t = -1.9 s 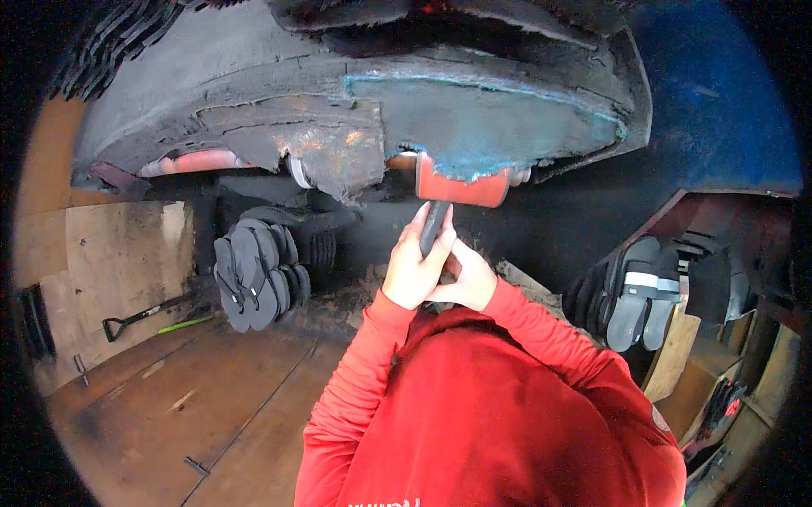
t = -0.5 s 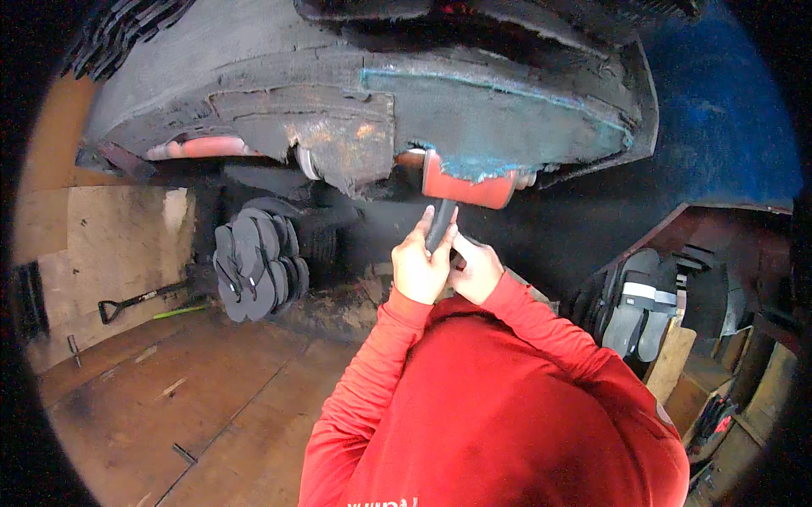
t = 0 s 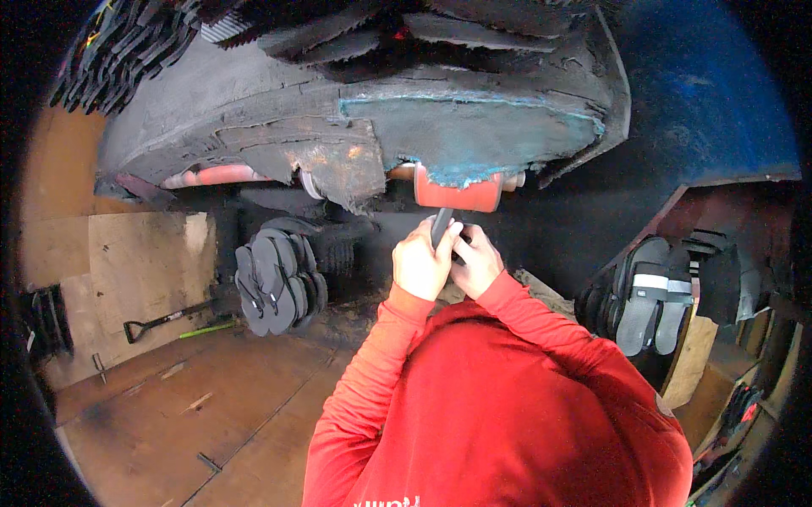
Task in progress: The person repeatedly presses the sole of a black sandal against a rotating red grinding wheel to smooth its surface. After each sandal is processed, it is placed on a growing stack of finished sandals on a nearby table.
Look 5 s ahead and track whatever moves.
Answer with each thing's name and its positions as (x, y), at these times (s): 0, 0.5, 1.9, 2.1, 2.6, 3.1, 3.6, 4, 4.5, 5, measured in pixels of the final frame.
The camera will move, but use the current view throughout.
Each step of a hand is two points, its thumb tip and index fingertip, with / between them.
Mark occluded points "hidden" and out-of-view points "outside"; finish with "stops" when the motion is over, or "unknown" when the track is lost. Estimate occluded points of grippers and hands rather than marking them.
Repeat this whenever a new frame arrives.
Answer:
black flip-flop with multicolored strap: (441, 231) (439, 239) (418, 248) (414, 268) (413, 271) (428, 255) (442, 255) (435, 284) (437, 251) (434, 264)
left hand: (452, 228)/(439, 220) (441, 256)/(427, 229) (416, 264)/(403, 246) (423, 281)/(410, 256) (412, 297)/(402, 267) (420, 292)/(410, 264) (432, 294)/(424, 264) (425, 340)/(411, 307) (434, 292)/(424, 259) (426, 312)/(410, 281)
right hand: (444, 262)/(439, 236) (455, 254)/(464, 222) (443, 232)/(443, 214) (441, 238)/(441, 215) (440, 242)/(436, 218) (451, 229)/(443, 215) (457, 221)/(450, 204) (448, 246)/(458, 206) (447, 216)/(434, 205) (437, 280)/(446, 218)

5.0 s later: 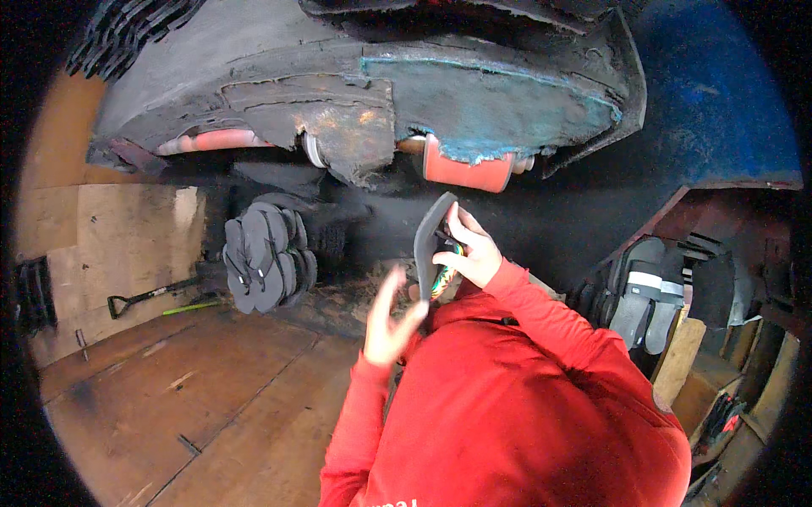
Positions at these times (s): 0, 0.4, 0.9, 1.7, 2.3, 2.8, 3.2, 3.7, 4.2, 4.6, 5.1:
black flip-flop with multicolored strap: (431, 246) (431, 257) (436, 224) (442, 219) (445, 216) (416, 248) (388, 329) hidden hidden hidden hidden
left hand: (423, 293)/(407, 261) (450, 214)/(436, 202) (445, 219)/(429, 197) (459, 197)/(432, 201) (455, 212)/(435, 192) (414, 272)/(406, 233) (387, 331)/(362, 288) outside outside outside (215, 301)/(219, 293)
right hand: (434, 262)/(447, 200) (430, 282)/(427, 219) (428, 272)/(432, 212) (430, 258)/(428, 205) (442, 257)/(440, 206) (428, 301)/(422, 271) (394, 322)/(365, 252) unknown

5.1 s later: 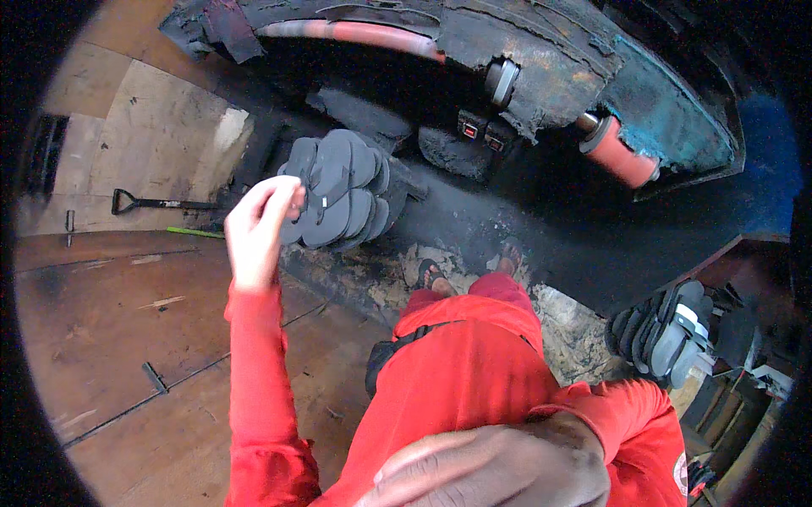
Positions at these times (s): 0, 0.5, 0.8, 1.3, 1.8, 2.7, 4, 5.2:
black flip-flop with white tag: (329, 190) (328, 189) (325, 191) (417, 225) (556, 226) (552, 200) stops
left hand: (287, 198)/(293, 193) (306, 221)/(318, 230) (303, 219)/(316, 224) (379, 234)/(382, 232) (559, 214)/(544, 201) (579, 198)/(571, 172) (585, 189)/(583, 161) (578, 218)/(585, 172)
right hand: outside outside outside outside (520, 255)/(548, 214) (541, 224)/(564, 188) (577, 189)/(560, 180) (573, 185)/(560, 165)

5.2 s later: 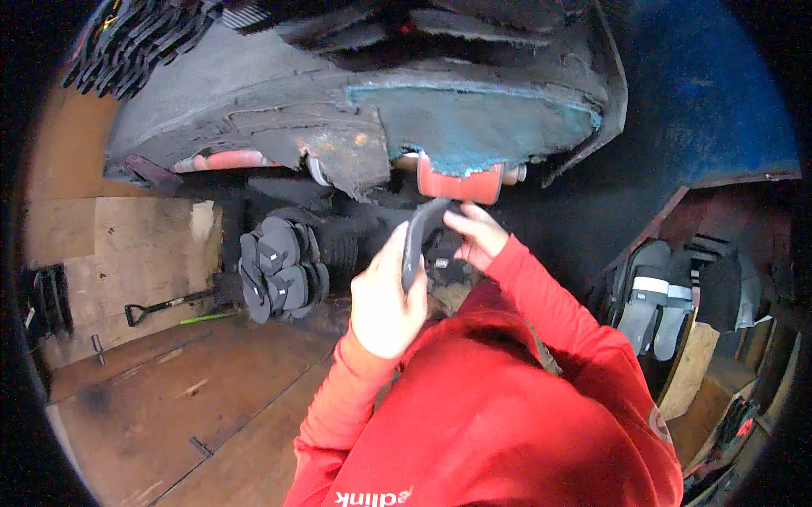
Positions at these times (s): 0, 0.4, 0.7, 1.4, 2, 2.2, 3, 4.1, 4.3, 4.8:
black flip-flop with white tag: (422, 236) (411, 284) (418, 270) (405, 280) (402, 286) (416, 257) (443, 225) (448, 230) (429, 236) (437, 230)
left hand: (412, 275)/(402, 230) (394, 328)/(382, 283) (397, 324)/(389, 292) (416, 276)/(408, 252) (411, 279)/(406, 265) (427, 256)/(417, 239) (451, 220)/(435, 205) (451, 236)/(437, 212) (421, 262)/(409, 233) (442, 226)/(434, 213)
right hand: (442, 216)/(437, 193) (432, 250)/(434, 209) (436, 248)/(436, 201) (411, 327)/(405, 268) (408, 329)/(399, 281) (418, 300)/(417, 253) (442, 269)/(436, 237) (457, 246)/(466, 215) (487, 232)/(493, 233) (460, 224)/(445, 221)

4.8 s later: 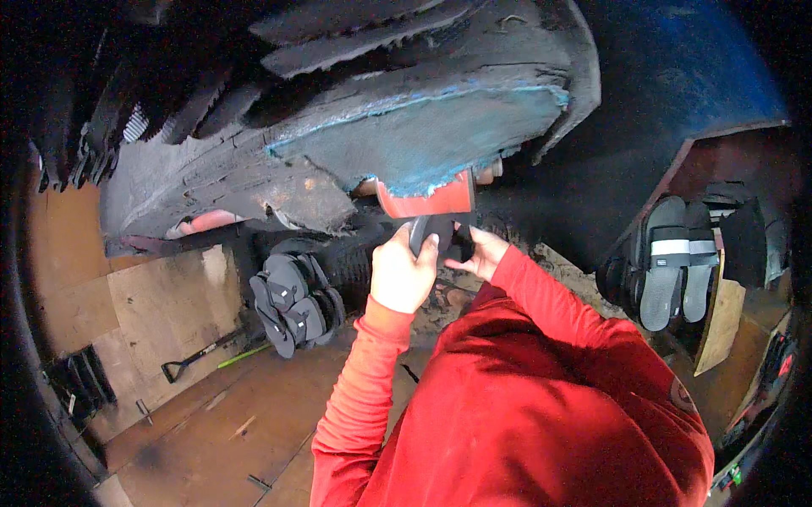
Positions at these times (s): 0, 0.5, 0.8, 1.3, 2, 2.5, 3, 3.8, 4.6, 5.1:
black flip-flop with white tag: (430, 238) (408, 279) (416, 257) (433, 273) (441, 279) (442, 282) (425, 237) (415, 293) (223, 505) hidden
left hand: (429, 239)/(420, 225) (397, 332)/(385, 304) (416, 296)/(403, 267) (445, 328)/(404, 275) (452, 265)/(430, 215) (464, 312)/(431, 251) (434, 239)/(405, 223) (388, 298)/(378, 271) (168, 457)/(113, 387) unknown
right hand: (455, 223)/(440, 223) (438, 256)/(435, 229) (435, 230)/(428, 212) (433, 281)/(450, 208) (447, 229)/(437, 211) (453, 280)/(453, 212) (425, 277)/(421, 232) (464, 307)/(454, 277) (309, 506)/outside unknown

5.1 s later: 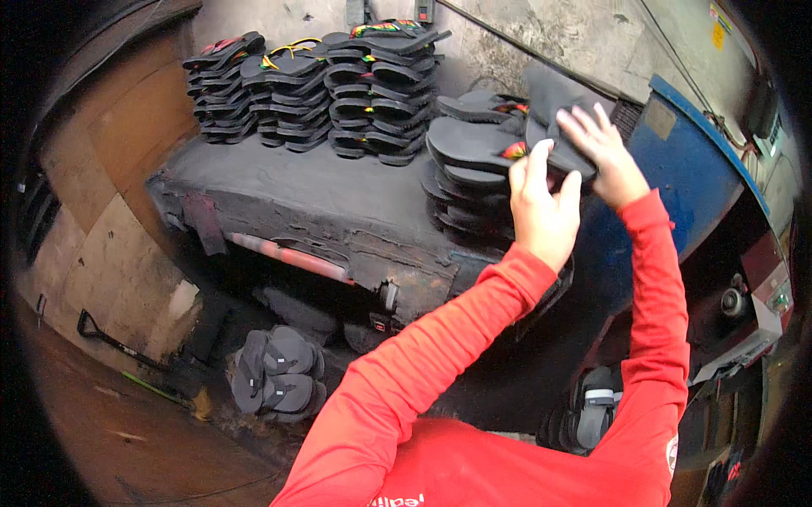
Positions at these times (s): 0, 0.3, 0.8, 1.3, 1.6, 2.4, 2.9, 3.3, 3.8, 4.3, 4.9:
black flip-flop with white tag: (562, 120) (551, 136) (521, 123) hidden hidden hidden hidden hidden hidden hidden hidden
black flip-flop with white tag: (249, 371) (249, 371) (249, 371) (263, 362) (393, 384) (444, 354) (449, 351) (442, 366) (433, 374) (446, 362) (446, 363)
left hand: (567, 181)/(542, 143) (509, 302)/(510, 271) (287, 400)/(284, 398) (253, 388)/(235, 381) (386, 390)/(381, 376) (456, 349)/(446, 344) (465, 345)/(453, 342) (442, 375)/(433, 359) (439, 381)/(442, 350) (458, 359)/(458, 341) (449, 374)/(453, 344)
right hand: (588, 163)/(555, 119) (573, 178)/(566, 150) (610, 202)/(610, 174) (425, 438)/(420, 422) (394, 420)/(399, 373) (436, 385)/(449, 348) (433, 382)/(444, 351) (432, 397)/(437, 370) (444, 357)/(431, 343) (455, 358)/(439, 363) (459, 351)/(449, 345)

